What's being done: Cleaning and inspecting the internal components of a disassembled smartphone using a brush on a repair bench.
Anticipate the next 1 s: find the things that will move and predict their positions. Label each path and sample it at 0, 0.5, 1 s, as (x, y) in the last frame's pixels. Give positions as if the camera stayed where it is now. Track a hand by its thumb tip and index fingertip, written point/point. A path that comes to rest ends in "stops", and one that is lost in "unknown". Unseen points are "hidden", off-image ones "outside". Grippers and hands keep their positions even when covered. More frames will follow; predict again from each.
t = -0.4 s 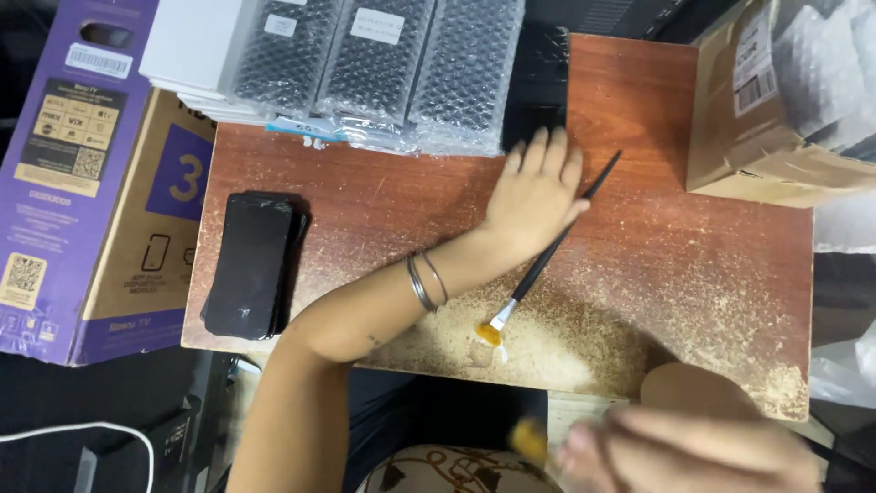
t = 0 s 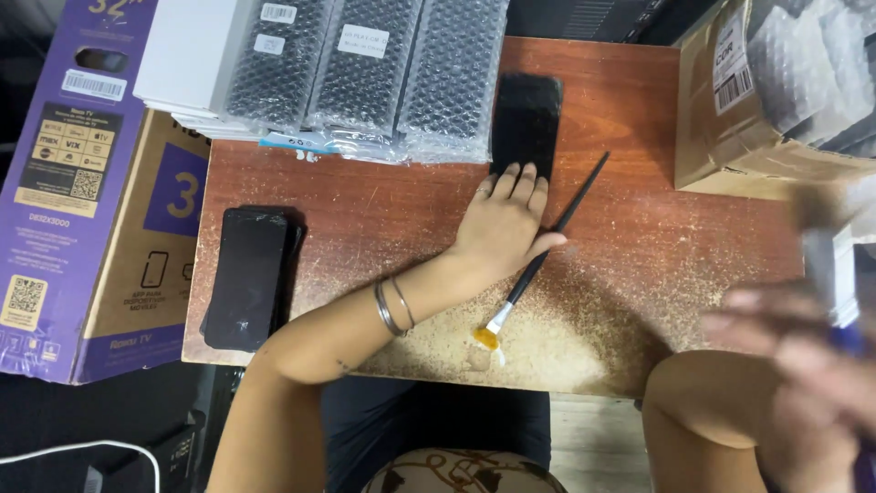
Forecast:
black smartphone: (526, 133) (524, 171) (497, 218)
blue-handled brush: (846, 329) (641, 160) (579, 141)
left hand: (565, 235)/(543, 177) (529, 243)/(512, 164) (485, 296)/(455, 208)
right hand: (784, 347)/(733, 299) (601, 151)/(620, 143) (529, 154)/(560, 129)

